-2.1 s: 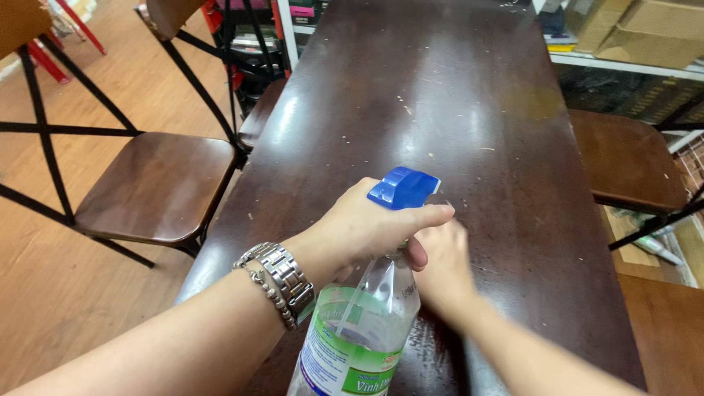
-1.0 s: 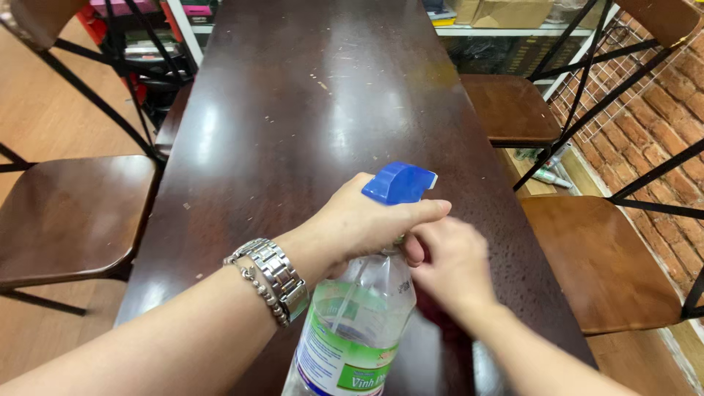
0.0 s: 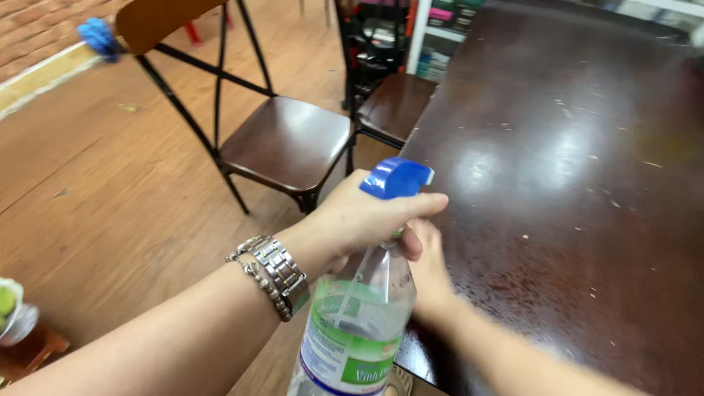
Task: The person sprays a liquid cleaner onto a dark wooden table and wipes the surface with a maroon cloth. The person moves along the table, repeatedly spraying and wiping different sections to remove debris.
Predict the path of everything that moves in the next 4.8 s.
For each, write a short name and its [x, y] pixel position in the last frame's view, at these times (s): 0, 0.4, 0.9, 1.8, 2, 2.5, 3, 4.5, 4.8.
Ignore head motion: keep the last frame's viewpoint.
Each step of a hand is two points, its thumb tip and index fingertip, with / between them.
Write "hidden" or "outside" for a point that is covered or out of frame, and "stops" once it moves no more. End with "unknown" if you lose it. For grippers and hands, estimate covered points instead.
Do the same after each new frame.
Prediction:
clear spray bottle with blue nozzle: [363, 301] [327, 261] [305, 254] [361, 259] [416, 270] [494, 265] [503, 259] [417, 164] [442, 145]
maroon cloth: [422, 333] hidden hidden [507, 286] [491, 282] [551, 282] [622, 321] [545, 262] [546, 245]
left hand: [441, 202]/[421, 226] [389, 164]/[375, 186] [369, 155]/[356, 178] [463, 200]/[450, 212] [530, 217]/[506, 230] [621, 214]/[588, 230] [629, 220]/[589, 237] [533, 134]/[508, 155] [549, 115]/[512, 137]
right hand: [379, 265]/[380, 235] [349, 310]/[346, 264] [359, 310]/[361, 265] [484, 273]/[521, 256] [458, 308]/[491, 285] [511, 298]/[544, 277] [589, 309]/[638, 298] [546, 244]/[589, 238] [483, 243]/[515, 241]

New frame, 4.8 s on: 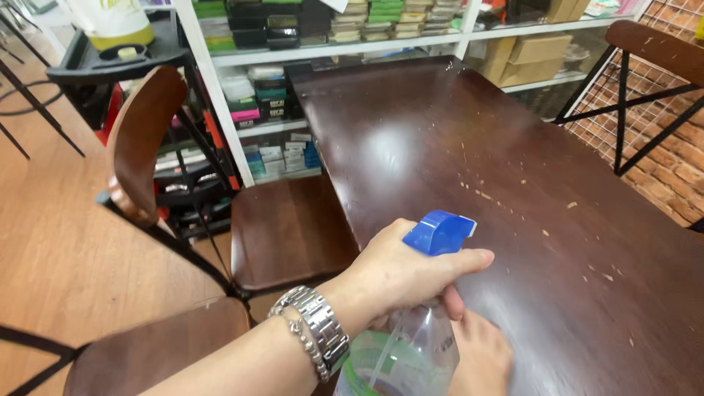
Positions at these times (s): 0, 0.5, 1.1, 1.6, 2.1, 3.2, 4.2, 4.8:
clear spray bottle with blue nozzle: [403, 346] [424, 286] [451, 253] [418, 218] [397, 201] [317, 179] [301, 135] [299, 128]
maroon cloth: [482, 310] [464, 285] [504, 269] hidden hidden hidden [325, 108] [308, 110]
left hand: [485, 261]/[461, 291] [497, 216]/[475, 240] [518, 178]/[502, 192] [480, 153]/[469, 168] [455, 142]/[441, 162] [372, 121]/[360, 144] [339, 81]/[337, 98] [341, 79]/[333, 102]
right hand: [434, 342]/[451, 317] [442, 317]/[460, 286] [442, 268]/[455, 240] [431, 226]/[440, 203] [417, 220]/[432, 194] [348, 175]/[361, 161] [338, 127]/[339, 132] [320, 128]/[329, 113]

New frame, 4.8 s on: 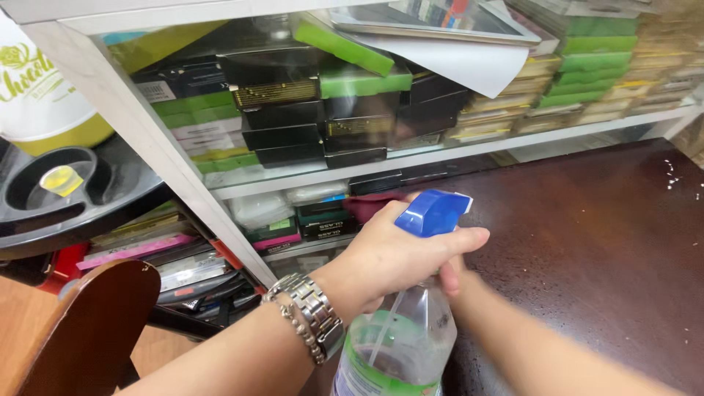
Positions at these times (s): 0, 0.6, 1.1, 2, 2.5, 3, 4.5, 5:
clear spray bottle with blue nozzle: [398, 330] [453, 361] outside outside outside outside hidden hidden
maroon cloth: [374, 206] [526, 341] outside outside outside outside outside outside
left hand: [484, 238]/[458, 269] [586, 281]/[537, 309] outside outside unknown
right hand: [393, 237]/[407, 210] [510, 257]/[517, 246] [564, 337]/[580, 302] outside outside outside outside outside

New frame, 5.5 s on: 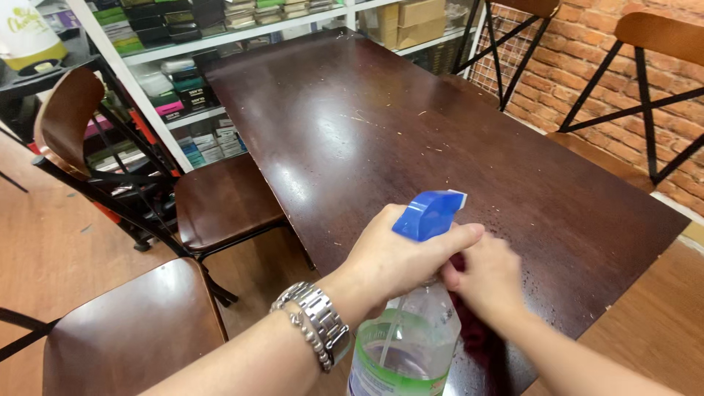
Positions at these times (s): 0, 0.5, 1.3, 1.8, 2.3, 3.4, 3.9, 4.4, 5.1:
clear spray bottle with blue nozzle: [406, 328] [420, 327] [393, 349] [408, 362] [398, 351] [381, 320] [435, 281] [456, 280] [455, 323]
maroon cloth: [471, 317] [483, 319] [455, 309] [462, 299] [480, 291] [426, 276] [442, 236] [448, 228] [466, 294]
left hand: [480, 230]/[463, 253] [489, 237]/[470, 266] [454, 251]/[440, 276] [452, 252]/[442, 271] [445, 241]/[436, 258] [413, 208]/[405, 229] [442, 179]/[433, 201] [468, 183]/[455, 203] [465, 211]/[454, 231]
right hand: [444, 271]/[454, 250] [463, 275]/[474, 267] [448, 323]/[467, 292] [444, 301]/[465, 272] [453, 289]/[471, 256] [416, 289]/[418, 256] [439, 248]/[434, 220] [441, 236]/[439, 208] [463, 318]/[462, 277]

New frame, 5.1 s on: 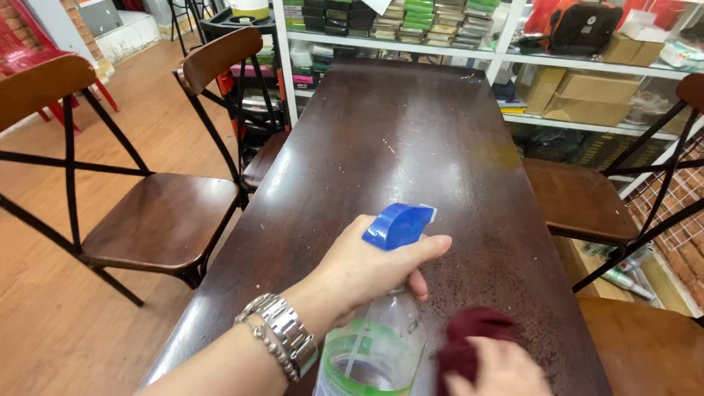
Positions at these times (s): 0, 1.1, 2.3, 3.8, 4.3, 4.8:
clear spray bottle with blue nozzle: [372, 337] [473, 375] [557, 374] [512, 334] outside outside
maroon cloth: [469, 346] [499, 357] [541, 349] [462, 287] [452, 334] [476, 354]
left hand: [448, 244]/[436, 259] [535, 256]/[509, 269] [597, 248]/[564, 261] [510, 212]/[487, 232] [494, 280]/[467, 298] [487, 320]/[466, 339]
right hand: [451, 366]/[476, 328] [488, 367]/[505, 324] [491, 301]/[487, 273] [449, 293]/[440, 263] [472, 376]/[448, 337] [482, 367]/[454, 341]

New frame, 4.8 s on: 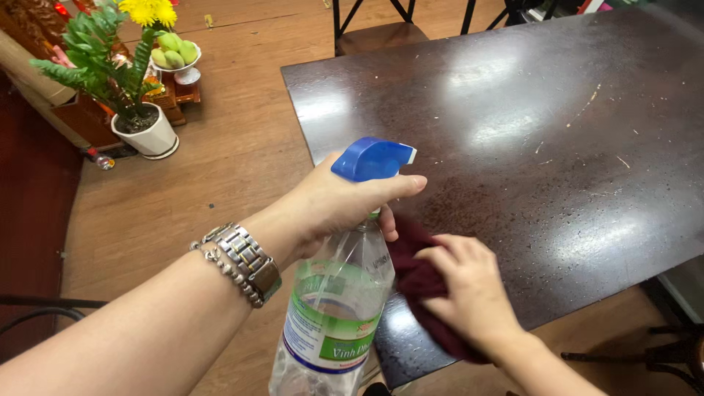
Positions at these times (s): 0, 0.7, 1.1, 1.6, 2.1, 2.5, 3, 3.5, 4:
clear spray bottle with blue nozzle: [340, 285] [327, 278] [356, 276] [445, 252] [481, 241] [510, 240] [560, 243] [602, 230] [677, 231]
maroon cloth: [422, 280] [409, 248] [514, 218] [560, 200] [555, 201] [509, 277] [548, 259] [587, 240] [669, 245]
left hand: [418, 184]/[401, 197] [407, 178]/[392, 194] [440, 174]/[422, 189] [534, 152]/[502, 164] [570, 146]/[538, 158] [610, 150]/[571, 173] [670, 157]/[635, 177] outside/[665, 163] outside
right hand: [416, 294]/[419, 254] [406, 251]/[424, 219] [491, 211]/[522, 186] [537, 197]/[564, 171] [543, 201]/[564, 174] [484, 218]/[490, 197] [530, 248]/[549, 216] [574, 251]/[600, 221] [647, 251]/[682, 225]

